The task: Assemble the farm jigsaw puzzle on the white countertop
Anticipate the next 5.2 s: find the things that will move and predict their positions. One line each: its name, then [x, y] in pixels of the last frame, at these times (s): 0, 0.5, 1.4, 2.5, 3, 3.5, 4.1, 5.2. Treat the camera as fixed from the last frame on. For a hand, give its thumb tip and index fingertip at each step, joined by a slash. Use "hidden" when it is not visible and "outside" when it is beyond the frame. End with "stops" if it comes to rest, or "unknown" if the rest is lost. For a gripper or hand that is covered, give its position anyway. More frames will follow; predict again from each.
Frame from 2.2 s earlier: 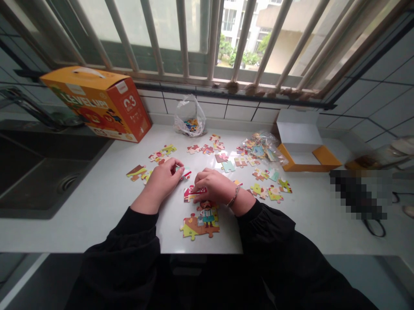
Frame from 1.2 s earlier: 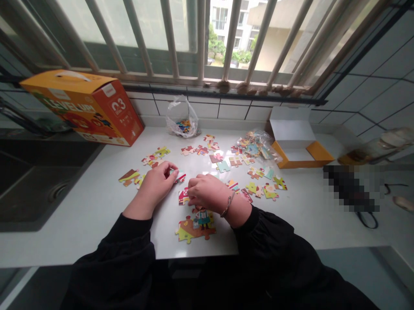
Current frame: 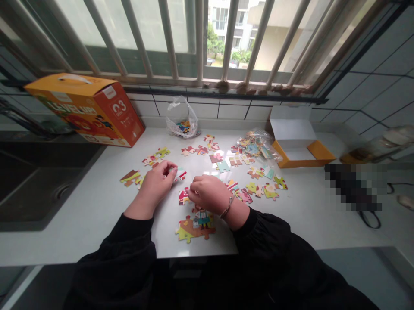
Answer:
mint puzzle piece with red roof slope: [180, 175] [179, 176] [184, 184] [176, 187] [177, 189] [173, 187] [167, 191] [170, 189]
left hand: [177, 170]/[176, 170] [174, 171]/[177, 170] [181, 179]/[182, 179] [175, 182]/[174, 181] [177, 183]/[175, 181] [172, 180]/[173, 180] [166, 181]/[167, 181] [166, 180]/[168, 179]
right hand: [189, 190]/[195, 195] [198, 174]/[202, 182] [196, 176]/[201, 183] stops

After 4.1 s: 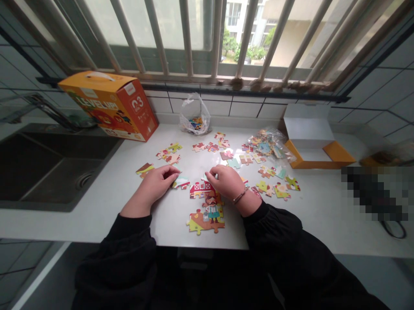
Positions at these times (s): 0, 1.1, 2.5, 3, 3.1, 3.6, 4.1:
barn roof peak puzzle piece: hidden hidden [167, 171] [174, 164] [185, 167] [197, 174] [195, 179]
left hand: [178, 174]/[179, 174] [178, 173]/[180, 173] [171, 171]/[165, 170] [178, 165]/[168, 164] [186, 169]/[175, 166] [187, 170]/[182, 169] [188, 179]/[186, 177]
right hand: [207, 173]/[211, 180] [206, 173]/[211, 180] [203, 175]/[209, 182] [192, 182]/[192, 170] [190, 184]/[189, 170] [197, 182]/[196, 175] [199, 184]/[197, 183]

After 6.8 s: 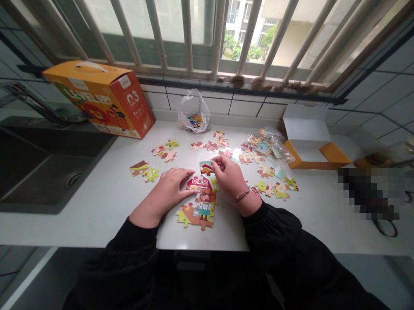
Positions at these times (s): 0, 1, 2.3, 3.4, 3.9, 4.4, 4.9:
barn roof peak puzzle piece: [206, 168] [205, 171] [206, 173] [205, 174] [204, 173] [217, 162] [214, 165]
left hand: [197, 190]/[194, 174] [195, 190]/[195, 180] [195, 190]/[194, 184] [192, 190]/[198, 180] [192, 189]/[198, 182] [189, 183]/[193, 179] [209, 199]/[211, 184]
right hand: [211, 164]/[211, 164] [210, 167]/[209, 167] [212, 168]/[211, 170] [212, 168]/[211, 169] [212, 168]/[210, 169] [224, 158]/[222, 159] [222, 160]/[220, 161]

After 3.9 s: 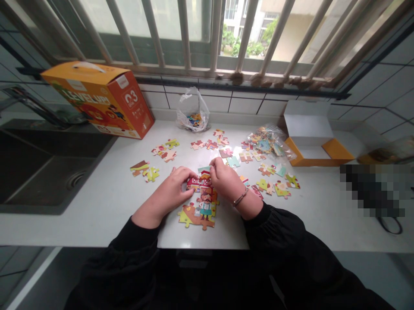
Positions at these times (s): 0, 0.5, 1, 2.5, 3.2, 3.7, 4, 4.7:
barn roof peak puzzle piece: [204, 172] [217, 160] [214, 164] [212, 165] [210, 165] [203, 170] [199, 175] [201, 177]
assembled farmer puzzle section: [202, 209] [202, 209] [202, 209] [202, 209] [215, 209] [210, 211] stops
left hand: [192, 188]/[198, 181] [189, 182]/[194, 178] [210, 197]/[211, 183] [221, 228]/[217, 194] [228, 224]/[218, 190] [197, 191]/[197, 181] [196, 185]/[195, 171] [200, 183]/[203, 177]
right hand: [212, 167]/[210, 168] [224, 157]/[222, 157] [222, 158]/[220, 160] [219, 160]/[217, 160] [217, 160]/[216, 161] [207, 166]/[209, 166] [203, 171]/[203, 169] [209, 170]/[208, 172]

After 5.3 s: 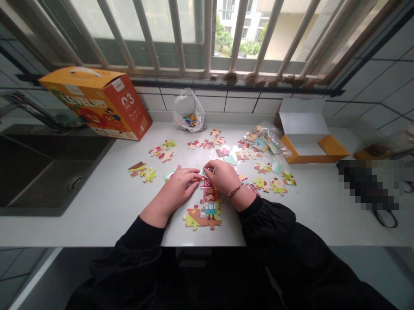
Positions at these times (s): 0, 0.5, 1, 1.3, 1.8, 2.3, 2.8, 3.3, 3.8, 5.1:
red barn window puzzle piece: hidden hidden [179, 177] [180, 178] [186, 188] [182, 193] stops
mint puzzle piece with red roof slope: [167, 177] [167, 177] hidden hidden hidden [170, 177] [171, 177] [181, 174] [186, 175] [184, 176]
left hand: [198, 183]/[203, 181] [194, 181]/[198, 180] [180, 181]/[175, 169] [182, 181]/[179, 172] [188, 182]/[183, 181] [173, 174]/[172, 176] [175, 180]/[169, 173] [181, 178]/[179, 169] [185, 178]/[189, 172] [181, 197]/[182, 182]
right hand: [206, 169]/[205, 171] [200, 176]/[202, 172] stops

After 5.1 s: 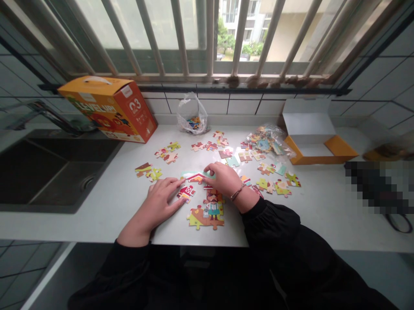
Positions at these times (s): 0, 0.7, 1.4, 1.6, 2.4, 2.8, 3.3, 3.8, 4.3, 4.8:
right hand: [204, 179]/[206, 173] [203, 179]/[206, 173] [204, 179]/[206, 173] [204, 179]/[206, 173] [204, 179]/[206, 173] [202, 176]/[205, 173] [202, 176]/[205, 172] [211, 153]/[210, 147] [210, 153]/[211, 143] [211, 150]/[211, 151]

